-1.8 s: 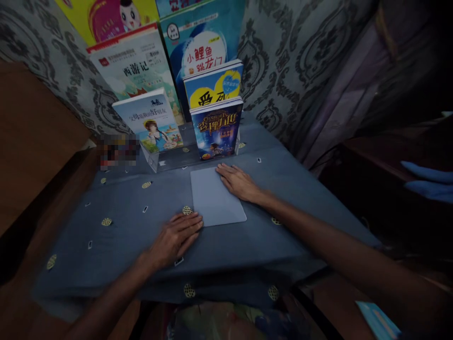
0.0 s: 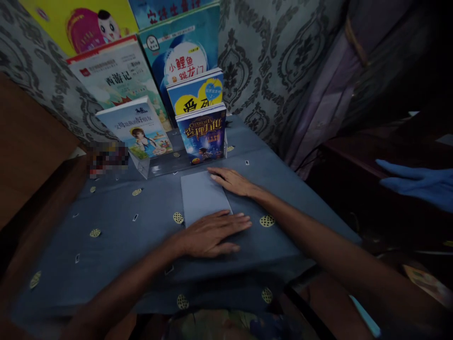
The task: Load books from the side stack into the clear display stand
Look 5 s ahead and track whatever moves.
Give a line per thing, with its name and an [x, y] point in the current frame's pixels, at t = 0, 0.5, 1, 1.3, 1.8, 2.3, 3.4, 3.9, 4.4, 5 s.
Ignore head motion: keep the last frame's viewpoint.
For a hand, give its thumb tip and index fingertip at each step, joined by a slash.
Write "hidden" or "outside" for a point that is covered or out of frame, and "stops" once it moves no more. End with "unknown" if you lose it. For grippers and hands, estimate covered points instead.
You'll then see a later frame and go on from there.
plain gray notebook: [205, 200] [204, 195] [206, 199] [205, 199] [205, 200] [207, 213] [186, 222] [159, 189] [139, 159] [125, 117]
left hand: [240, 251]/[254, 223] [226, 253]/[232, 222] [227, 255]/[234, 220] [222, 236]/[227, 210] [205, 209]/[204, 197] [202, 214]/[198, 192] [138, 236]/[171, 215] unknown
right hand: [211, 176]/[205, 169] [178, 217]/[166, 211] [194, 188]/[188, 175] [199, 191]/[193, 177] [206, 201]/[201, 185] [211, 234]/[205, 204] [206, 220]/[204, 214] [170, 172]/[174, 181] [150, 143]/[158, 152] [140, 112]/[143, 115]

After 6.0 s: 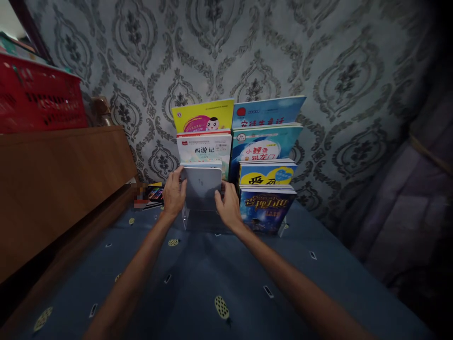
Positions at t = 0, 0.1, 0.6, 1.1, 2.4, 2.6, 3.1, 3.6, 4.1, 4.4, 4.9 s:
red folk culture book with black back cover: [151, 195] [151, 195] [151, 195] [151, 195] [151, 195] [151, 195] [151, 195] [151, 195] [153, 196] [155, 194] [148, 213]
left hand: [184, 180]/[183, 166] [184, 180]/[183, 165] [185, 185]/[179, 169] [186, 187]/[181, 173] [183, 187]/[184, 178] [183, 187]/[184, 178] [181, 190]/[182, 178] [164, 221]/[166, 211] [163, 206]/[161, 196] [163, 203]/[161, 195] [143, 226]/[150, 217]
right hand: [217, 191]/[216, 184] [217, 192]/[218, 180] [213, 198]/[219, 183] [213, 198]/[218, 183] [214, 195]/[218, 179] [214, 195]/[218, 180] [217, 201]/[225, 183] [190, 274]/[181, 256] [184, 284]/[175, 270] stops

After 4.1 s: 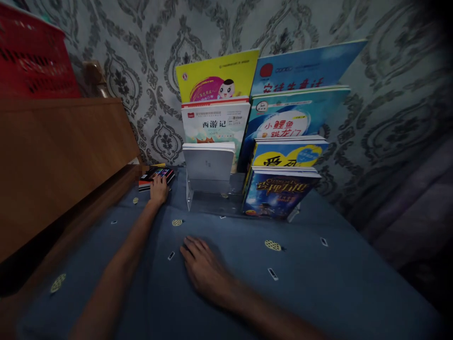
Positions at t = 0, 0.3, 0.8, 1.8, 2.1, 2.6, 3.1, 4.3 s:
red folk culture book with black back cover: [156, 177] [159, 174] [151, 194] [253, 318] [275, 334] [277, 331] [275, 331] [275, 318]
left hand: [167, 187]/[165, 178] [167, 184]/[165, 176] [147, 206]/[154, 197] [212, 338]/[239, 323] outside outside outside [258, 280]/[261, 260]
right hand: [187, 263]/[179, 249] [187, 263]/[180, 249] [185, 263]/[179, 250] [235, 267]/[222, 255] [234, 281]/[221, 266] [219, 274]/[210, 251] [253, 268]/[247, 244] [277, 251]/[256, 235]

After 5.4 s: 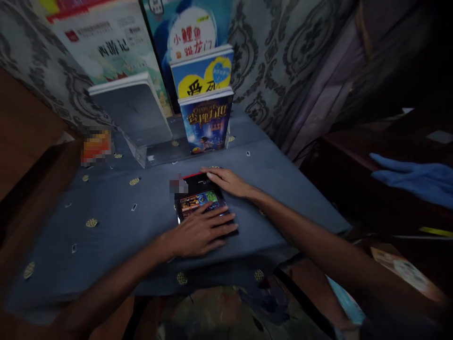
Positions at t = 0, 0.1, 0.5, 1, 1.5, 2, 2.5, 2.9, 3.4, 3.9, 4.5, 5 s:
red folk culture book with black back cover: [203, 203] [202, 201] [200, 186] stops
left hand: [225, 243]/[237, 227] [225, 239]/[236, 225] [220, 217]/[231, 204] [215, 206]/[223, 195] [167, 174]/[174, 167] [169, 184]/[179, 178] [170, 203]/[183, 195] [172, 224]/[185, 218] [170, 223]/[184, 213] [170, 198]/[182, 190] [174, 178]/[183, 173] [192, 168]/[200, 164]
right hand: [206, 174]/[197, 171] [205, 173]/[197, 171] [200, 171]/[193, 166] [200, 172]/[193, 165] [200, 173]/[192, 165] [199, 173]/[192, 165] [199, 173]/[192, 165] [199, 173]/[192, 165] [200, 173]/[193, 165] [200, 173]/[194, 165] [202, 170]/[199, 164] [214, 152]/[208, 147]

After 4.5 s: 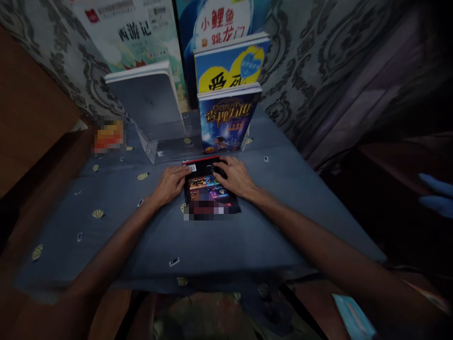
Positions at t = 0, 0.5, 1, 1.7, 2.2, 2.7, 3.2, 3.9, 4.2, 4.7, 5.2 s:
red folk culture book with black back cover: [210, 186] [211, 186] [210, 185] [208, 188] [207, 187] [209, 188] [210, 187] [209, 188] [208, 188] [206, 189] [211, 222]
left hand: [184, 177]/[193, 173] [203, 169]/[212, 165] [213, 164]/[223, 159] [214, 168]/[226, 165] [215, 171]/[227, 170] [221, 187]/[234, 187] [228, 215]/[243, 217] [191, 174]/[199, 171] [195, 173]/[203, 174] [197, 175]/[193, 163] [201, 200]/[202, 185]
right hand: [214, 172]/[211, 165] [230, 154]/[222, 148] [228, 154]/[222, 146] [224, 154]/[219, 149] [223, 155]/[218, 151] [222, 154]/[216, 153] [221, 156]/[216, 154] [187, 219]/[180, 194] [201, 228]/[200, 196] [215, 220]/[214, 191] [235, 269]/[220, 242]

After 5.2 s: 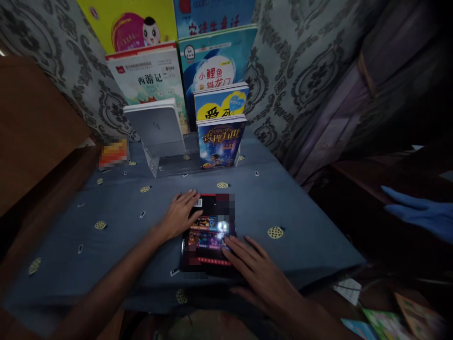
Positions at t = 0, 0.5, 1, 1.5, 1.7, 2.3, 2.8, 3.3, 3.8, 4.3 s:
red folk culture book with black back cover: [210, 231] [213, 257] [207, 187] [208, 206] [209, 207] [210, 208] [209, 208] [209, 207] stops
left hand: [200, 211]/[201, 197] [196, 219]/[202, 211] [183, 198]/[192, 198] [182, 197]/[185, 195] [185, 189]/[189, 179] [186, 188]/[190, 180] [199, 192]/[198, 183] [222, 199]/[225, 186] [237, 242]/[251, 224] [237, 241]/[251, 227]
right hand: [233, 278]/[218, 249] [240, 263]/[229, 243] [226, 186]/[224, 188] [222, 194]/[222, 190] [209, 192]/[205, 190] [214, 186]/[205, 179] [218, 173]/[210, 168] [218, 170]/[211, 168] [217, 171]/[209, 170] [216, 177]/[209, 173]

